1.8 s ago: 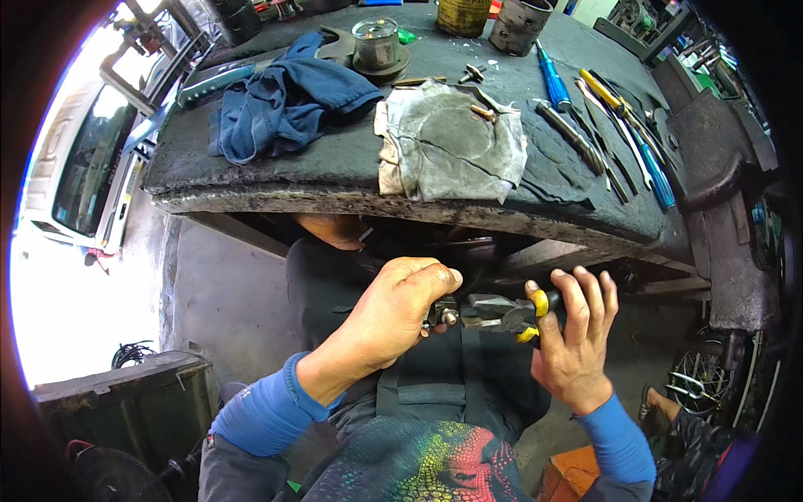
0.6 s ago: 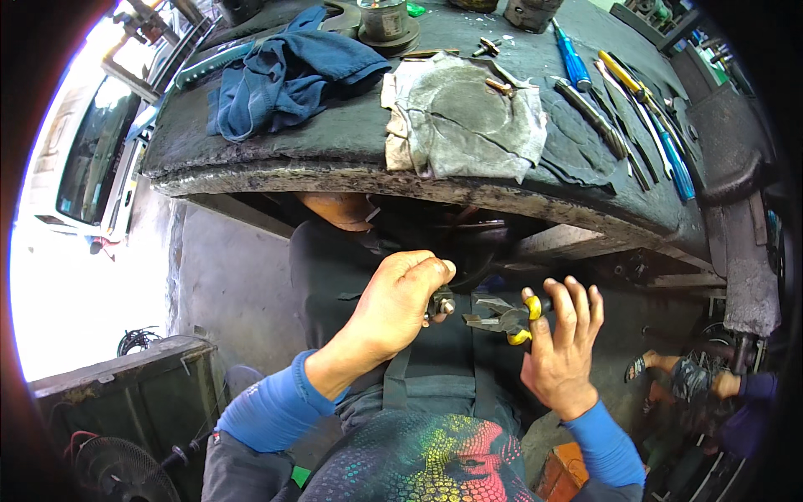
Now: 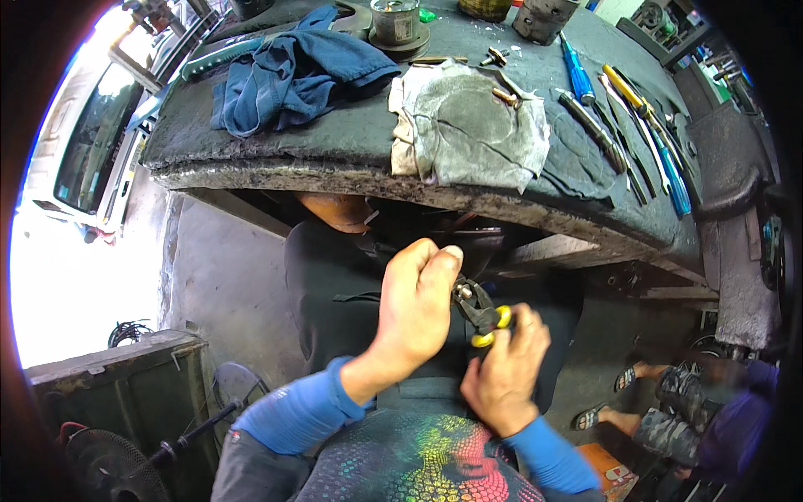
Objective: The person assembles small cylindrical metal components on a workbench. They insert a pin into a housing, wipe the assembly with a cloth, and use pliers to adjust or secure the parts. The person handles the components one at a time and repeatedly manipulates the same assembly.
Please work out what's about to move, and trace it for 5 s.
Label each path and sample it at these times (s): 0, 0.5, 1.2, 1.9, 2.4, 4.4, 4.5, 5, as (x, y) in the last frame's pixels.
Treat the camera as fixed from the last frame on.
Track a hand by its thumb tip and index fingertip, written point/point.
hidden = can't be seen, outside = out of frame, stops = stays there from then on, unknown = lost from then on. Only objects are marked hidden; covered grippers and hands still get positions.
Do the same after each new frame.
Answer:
small dark metal housing with copper pin: (458, 290) (453, 317) (444, 303) (452, 299) (453, 311) (454, 313) (452, 311) (453, 290)
combination pliers with yellow-black handles: (487, 321) (521, 324) (509, 325) (492, 328) (514, 323) (515, 318) (513, 314) (502, 318)
left hand: (453, 249)/(437, 286) (466, 282)/(453, 313) (455, 267)/(449, 294) (451, 265)/(441, 298) (468, 281)/(458, 308) (469, 281)/(458, 310) (469, 281)/(456, 307) (457, 254)/(450, 283)
right hand: (478, 359)/(494, 330) (540, 328)/(542, 316) (522, 340)/(524, 322) (493, 354)/(502, 334) (531, 331)/(528, 308) (538, 331)/(528, 302) (532, 325)/(533, 305) (509, 340)/(513, 319)

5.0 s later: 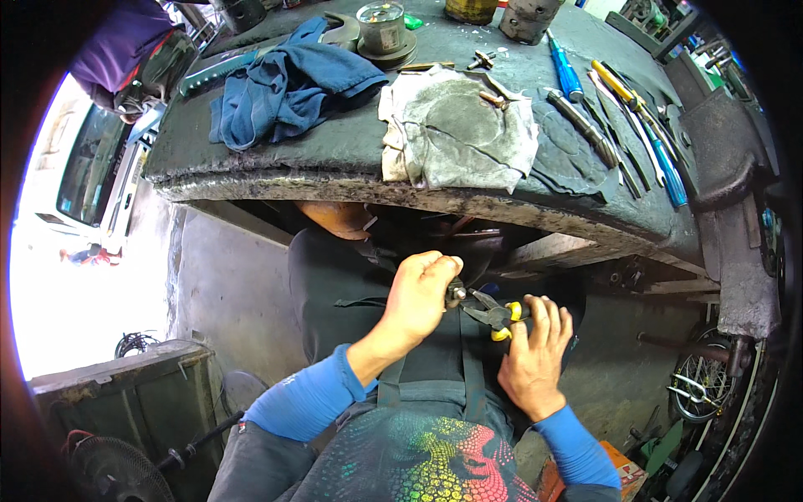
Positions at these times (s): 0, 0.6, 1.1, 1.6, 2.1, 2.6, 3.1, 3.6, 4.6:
small dark metal housing with copper pin: (454, 292) (459, 288) (450, 294) (461, 283) (436, 302) (449, 319) (459, 202) (469, 101) (474, 103)
combination pliers with yellow-black handles: (504, 320) (506, 310) (513, 306) (488, 317) (574, 325) (674, 160) (647, 151) stops
needle-nose pliers with yellow handles: (629, 98) (629, 98) (629, 98) (629, 98) (629, 98) (629, 98) (629, 98) (618, 89) (679, 122)
left hand: (457, 257)/(451, 285) (459, 253)/(455, 280) (464, 265)/(457, 294) (453, 250)/(446, 280) (452, 284)/(438, 289) (446, 328)/(438, 313) (431, 150)/(437, 179) (452, 66)/(461, 89) (470, 82)/(465, 100)
right hand: (511, 341)/(515, 320) (512, 339)/(519, 312) (529, 321)/(528, 297) (479, 353)/(489, 322) (548, 360)/(557, 335) (659, 183)/(671, 179) (643, 150)/(652, 147) (601, 86)/(614, 85) (689, 138)/(700, 125)

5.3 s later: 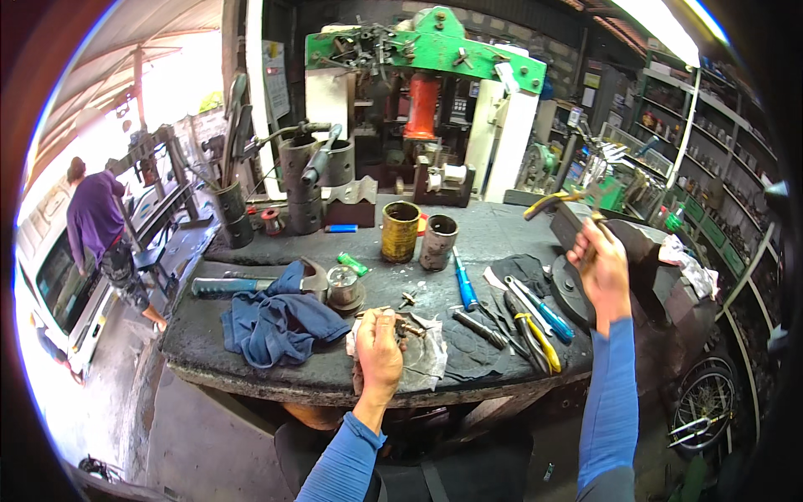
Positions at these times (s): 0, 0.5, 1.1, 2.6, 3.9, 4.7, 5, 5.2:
small dark metal housing with copper pin: (401, 328) (416, 318) (409, 363) (411, 369) (412, 374) stops
needle-nose pliers with yellow handles: (571, 208) (553, 381) (475, 424) (451, 431) (447, 443) (443, 439) (441, 443) (453, 435)
left hand: (387, 311)/(402, 324) (415, 308)/(411, 330) (407, 342)/(407, 354) (407, 352)/(400, 364) (409, 355)/(403, 368) stops
right hand: (588, 221)/(586, 226) (572, 396)/(545, 381) (474, 453)/(482, 433) (442, 458)/(453, 440) (444, 470)/(438, 470) (452, 460)/(449, 474) (455, 465)/(439, 482) (441, 465)/(453, 446)

